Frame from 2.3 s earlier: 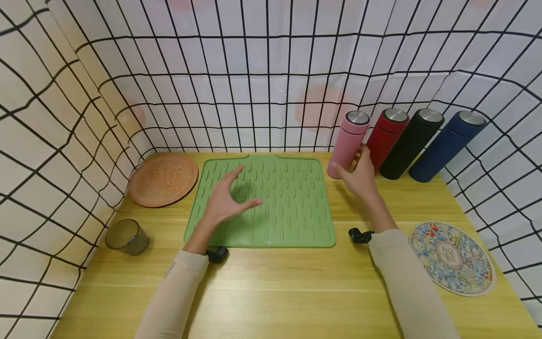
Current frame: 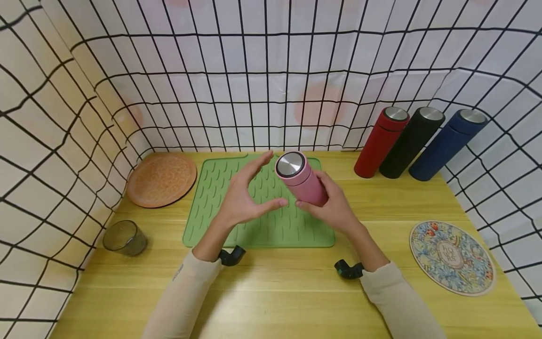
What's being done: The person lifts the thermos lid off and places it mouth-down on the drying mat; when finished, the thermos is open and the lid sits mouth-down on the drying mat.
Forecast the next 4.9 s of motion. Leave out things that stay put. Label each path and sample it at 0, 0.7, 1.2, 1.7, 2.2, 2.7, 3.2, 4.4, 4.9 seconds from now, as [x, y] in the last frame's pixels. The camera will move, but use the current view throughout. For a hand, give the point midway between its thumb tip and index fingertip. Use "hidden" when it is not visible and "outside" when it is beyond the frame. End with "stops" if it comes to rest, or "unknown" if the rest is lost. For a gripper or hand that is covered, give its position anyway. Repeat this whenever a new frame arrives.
pink thermos body: [310, 188] [303, 210] [304, 216] [307, 196] [308, 203] [304, 203] [309, 197] [312, 198] [309, 194]
pink thermos lid with steel top: [292, 168] [279, 190] [279, 191] [277, 181] [280, 187] [273, 189] [276, 184] [279, 185] [277, 178]
left hand: [283, 175] [290, 188] [290, 190] [287, 178] [284, 186] [286, 186] [284, 184] [286, 183] [281, 179]
right hand: [305, 187] [297, 208] [297, 212] [300, 196] [300, 202] [296, 202] [300, 196] stops

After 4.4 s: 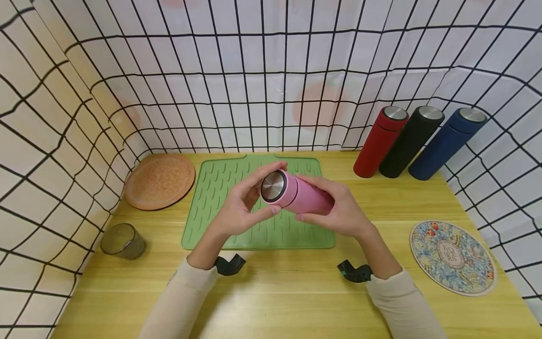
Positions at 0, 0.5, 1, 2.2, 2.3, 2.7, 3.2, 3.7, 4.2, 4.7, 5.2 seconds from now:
pink thermos body: [312, 199] [308, 195] [309, 195] [311, 196] [311, 197] [311, 196] [319, 183] [338, 163] [342, 150] [342, 144] [342, 144]
pink thermos lid with steel top: [278, 187] [276, 180] [276, 185] [280, 188] [280, 188] [276, 185] [267, 177] [242, 174] [218, 175] [210, 182] [206, 191]
left hand: [285, 184] [280, 181] [280, 182] [284, 184] [283, 186] [282, 180] [272, 174] [248, 173] [226, 173] [217, 179] [214, 188]
right hand: [300, 197] [299, 194] [299, 196] [301, 197] [301, 197] [302, 195] [316, 182] [338, 159] [346, 138] [346, 131] [349, 129]

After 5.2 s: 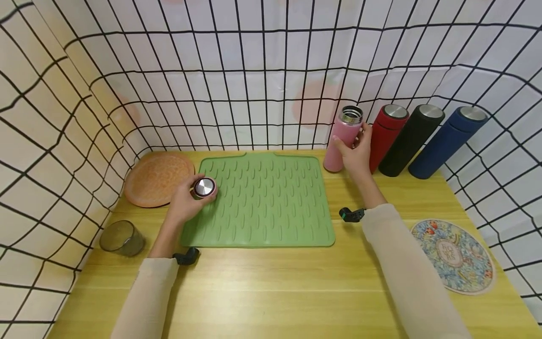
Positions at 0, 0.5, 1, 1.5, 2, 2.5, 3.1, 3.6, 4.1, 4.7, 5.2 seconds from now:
red thermos body: [382, 141] [382, 141] [382, 141] [382, 141] [382, 141] [382, 141] [382, 141] [382, 141] [377, 145] [369, 155] [355, 165]
red thermos lid with steel top: [393, 116] [393, 116] [393, 116] [393, 116] [393, 116] [393, 116] [393, 116] [393, 116] [392, 116] [381, 124] [365, 133]
left hand: [213, 186] [213, 188] [213, 188] [215, 187] [219, 184] [224, 184] [234, 181] [244, 181] [249, 182] [259, 181] [267, 180]
right hand: [349, 128] [348, 128] [348, 130] [353, 137] [367, 142] [382, 145] [387, 144] [384, 141] [380, 139] [371, 144] [355, 154]

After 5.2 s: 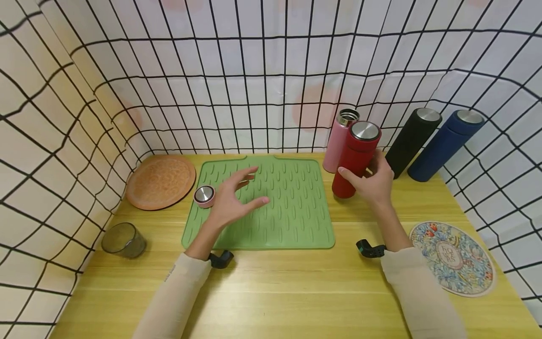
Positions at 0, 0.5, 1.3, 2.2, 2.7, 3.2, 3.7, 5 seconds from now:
red thermos body: [354, 166] [326, 180] [305, 212] [303, 200] [303, 200] [307, 206] [306, 192] [309, 197]
red thermos lid with steel top: [364, 136] [323, 147] [278, 187] [274, 184] [274, 184] [277, 189] [273, 182] [275, 188]
left hand: [267, 183] [279, 180] [288, 186] [284, 179] [283, 182] [283, 186] [281, 179] [284, 184]
right hand: [355, 157] [324, 170] [298, 207] [296, 197] [295, 198] [297, 202] [296, 194] [299, 198]

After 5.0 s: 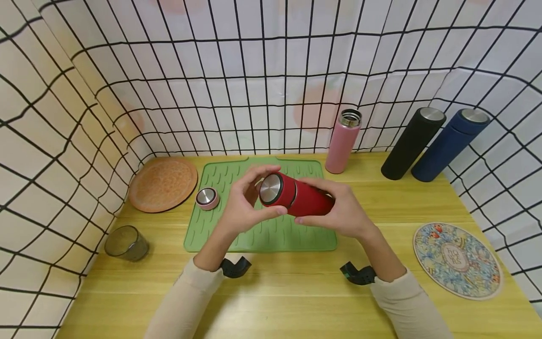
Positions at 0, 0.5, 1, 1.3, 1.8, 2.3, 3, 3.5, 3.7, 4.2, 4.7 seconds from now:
red thermos body: [311, 201] [311, 200] [312, 200] [315, 194] [328, 176] [358, 163] [371, 151] [370, 147] [370, 145] [370, 143] [372, 141]
red thermos lid with steel top: [276, 190] [277, 190] [278, 191] [281, 187] [266, 174] [250, 176] [235, 185] [234, 192] [236, 195] [236, 199] [237, 201]
left hand: [285, 186] [284, 188] [286, 189] [287, 185] [273, 174] [256, 175] [243, 184] [241, 190] [242, 192] [244, 197] [246, 197]
right hand: [301, 200] [301, 199] [301, 199] [304, 194] [326, 176] [360, 155] [377, 141] [378, 134] [378, 132] [377, 130] [380, 137]

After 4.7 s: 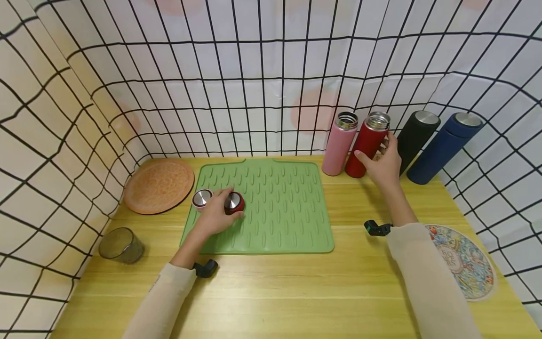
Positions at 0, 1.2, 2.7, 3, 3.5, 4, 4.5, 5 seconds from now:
black thermos with lid: [413, 141] [413, 141] [406, 149] [402, 157] [364, 173] [323, 192] [300, 204] [300, 207]
left hand: [242, 199] [253, 185] [281, 193] [285, 195] [289, 193] [294, 193] stops
right hand: [376, 139] [412, 153] [407, 147] [402, 154] [365, 172] [326, 191] [305, 206] [304, 210]

